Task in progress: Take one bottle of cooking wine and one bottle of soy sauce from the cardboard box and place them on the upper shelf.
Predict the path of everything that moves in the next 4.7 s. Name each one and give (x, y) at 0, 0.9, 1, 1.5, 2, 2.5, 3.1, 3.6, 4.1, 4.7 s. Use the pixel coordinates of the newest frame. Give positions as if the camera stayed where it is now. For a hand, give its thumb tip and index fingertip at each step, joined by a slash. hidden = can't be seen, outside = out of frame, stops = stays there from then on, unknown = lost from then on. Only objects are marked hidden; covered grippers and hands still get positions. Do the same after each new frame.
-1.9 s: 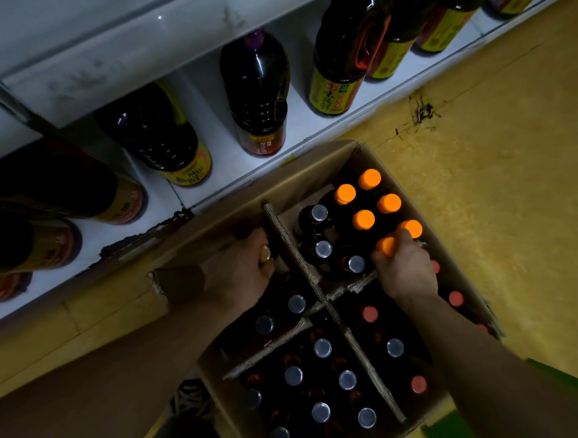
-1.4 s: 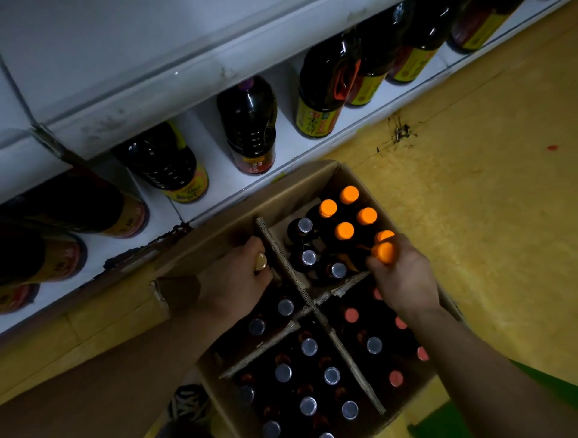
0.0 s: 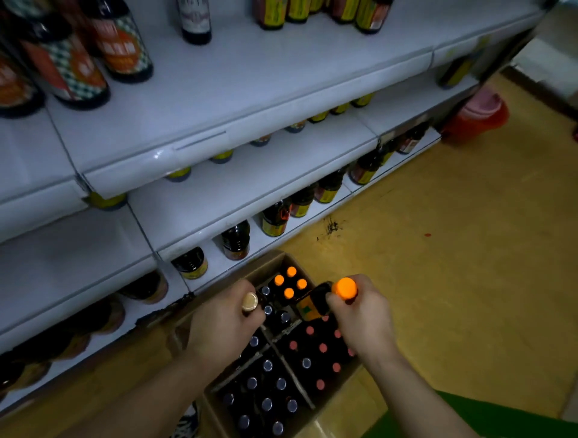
soy sauce bottle with orange cap: (322, 300) outside hidden hidden hidden hidden hidden hidden hidden hidden

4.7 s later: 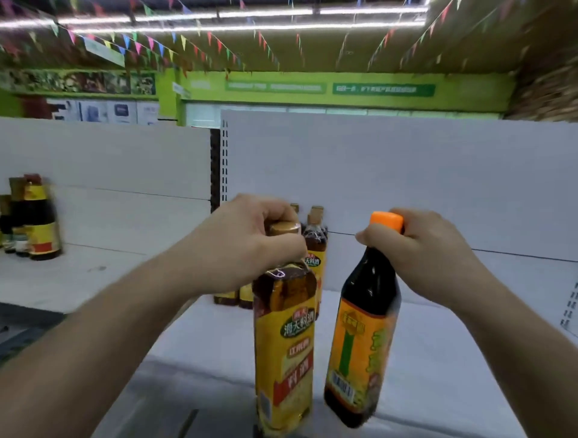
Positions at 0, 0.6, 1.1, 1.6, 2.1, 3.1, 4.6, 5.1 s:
cooking wine bottle with gold cap: (285, 332) (243, 278) (258, 287) (261, 290) (263, 288) (223, 272) (218, 264) (218, 264)
soy sauce bottle with orange cap: (365, 325) (300, 285) (298, 288) (303, 292) (299, 287) (299, 286) (335, 288) (362, 282)
left hand: (306, 245)/(295, 247) (268, 228)/(266, 228) (276, 240)/(281, 237) (275, 239)/(270, 219) (270, 305)/(260, 278) (223, 286)/(220, 270) (209, 265)/(191, 250) (272, 302)/(273, 292)
right hand: (361, 231)/(395, 249) (309, 223)/(333, 239) (302, 231)/(322, 241) (302, 235)/(325, 241) (295, 260)/(329, 251) (288, 299)/(315, 282) (329, 301)/(347, 287) (348, 294)/(372, 284)

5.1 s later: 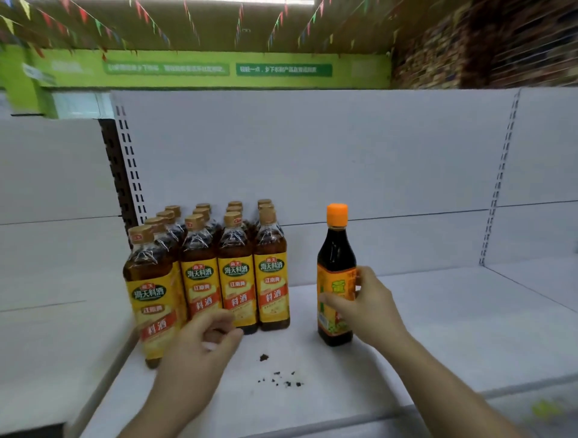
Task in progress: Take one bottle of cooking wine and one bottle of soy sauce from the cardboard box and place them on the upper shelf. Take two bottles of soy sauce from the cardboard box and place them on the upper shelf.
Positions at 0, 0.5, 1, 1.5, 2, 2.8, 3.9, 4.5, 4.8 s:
soy sauce bottle with orange cap: (336, 278) (343, 276) (342, 264) (328, 250) (319, 245) (316, 243) (314, 248) stops
left hand: (240, 331)/(239, 318) (329, 328)/(327, 296) (339, 334)/(336, 286) (333, 310)/(331, 267) (319, 293)/(313, 264) (318, 289)/(313, 265) (321, 346)/(317, 333) outside outside
right hand: (322, 294)/(343, 275) (347, 308)/(345, 289) (342, 293)/(343, 284) (328, 279)/(329, 272) (323, 270)/(324, 266) (320, 268)/(323, 263) (396, 327)/(391, 329) outside outside

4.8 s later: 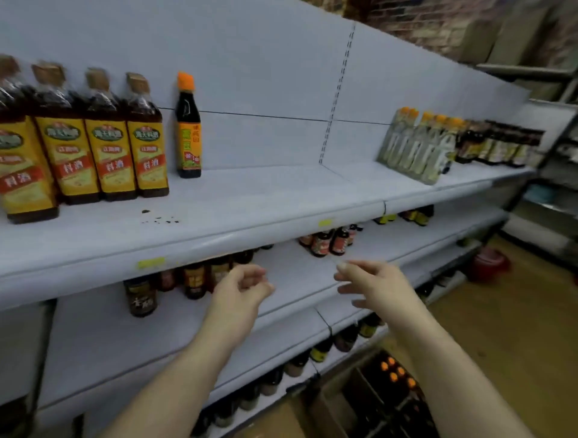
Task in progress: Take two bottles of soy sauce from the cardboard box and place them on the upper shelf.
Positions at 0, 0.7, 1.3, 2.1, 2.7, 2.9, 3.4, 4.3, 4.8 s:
soy sauce bottle with orange cap: (383, 368) (383, 368) (383, 368) (383, 368) (383, 366) (384, 367) (384, 365) (393, 352) (409, 334)
soy sauce bottle with orange cap: (392, 379) (392, 379) (392, 379) (392, 379) (392, 377) (392, 379) (394, 381) (409, 367) (428, 345)
left hand: (271, 283)/(268, 272) (440, 311)/(435, 302) (450, 305)/(447, 297) (402, 359)/(404, 352) (386, 370)/(385, 363) (386, 369)/(385, 364) (385, 369)/(383, 364) (395, 354)/(394, 351) (410, 338)/(408, 333)
right hand: (338, 259)/(337, 263) (512, 299)/(504, 302) (507, 300)/(505, 305) (417, 368)/(420, 366) (390, 378)/(394, 374) (388, 377)/(392, 377) (391, 379)/(395, 379) (407, 366)/(409, 365) (425, 344)/(427, 343)

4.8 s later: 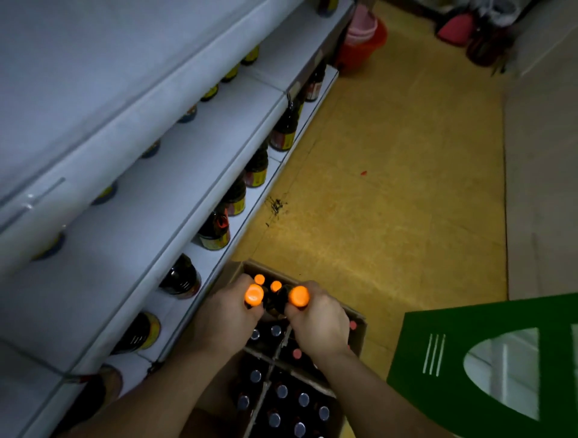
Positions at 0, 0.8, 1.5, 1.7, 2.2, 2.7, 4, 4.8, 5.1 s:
soy sauce bottle with orange cap: (254, 297) (266, 340) hidden hidden hidden hidden hidden hidden hidden
soy sauce bottle with orange cap: (296, 298) (359, 350) hidden hidden hidden hidden hidden hidden hidden
left hand: (259, 304)/(252, 298) (280, 346)/(258, 342) unknown
right hand: (290, 301)/(295, 291) (374, 330)/(397, 324) unknown

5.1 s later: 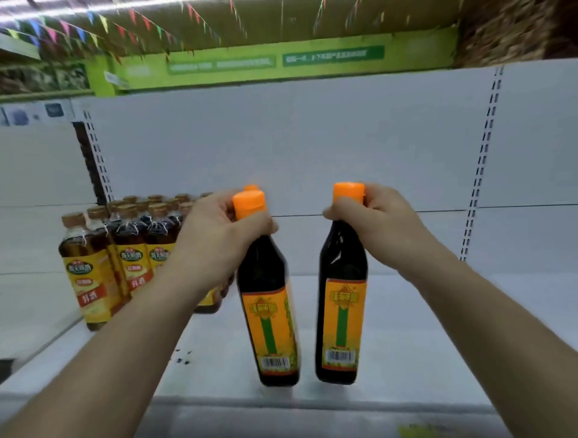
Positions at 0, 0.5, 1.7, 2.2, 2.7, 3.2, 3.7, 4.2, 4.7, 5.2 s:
soy sauce bottle with orange cap: (266, 294) (261, 271) (264, 271) (267, 272) (270, 268) (272, 265) (276, 263) (279, 256) (282, 248) (282, 243)
soy sauce bottle with orange cap: (342, 289) (312, 271) (312, 272) (315, 272) (310, 268) (307, 266) (307, 263) (307, 256) (307, 247) (307, 243)
left hand: (276, 217)/(249, 229) (274, 222)/(260, 225) (283, 290)/(253, 261) (280, 299)/(259, 277) (270, 300)/(262, 275) (269, 295)/(265, 277) (273, 298)/(268, 287) (276, 291)/(271, 289) (278, 282)/(273, 286) (279, 274)/(272, 285)
right hand: (325, 206)/(350, 216) (300, 214)/(317, 221) (315, 306)/(310, 262) (312, 309)/(319, 271) (291, 301)/(310, 280) (291, 309)/(314, 276) (293, 304)/(311, 277) (298, 295)/(313, 281) (299, 283)/(311, 273) (300, 276)/(311, 269)

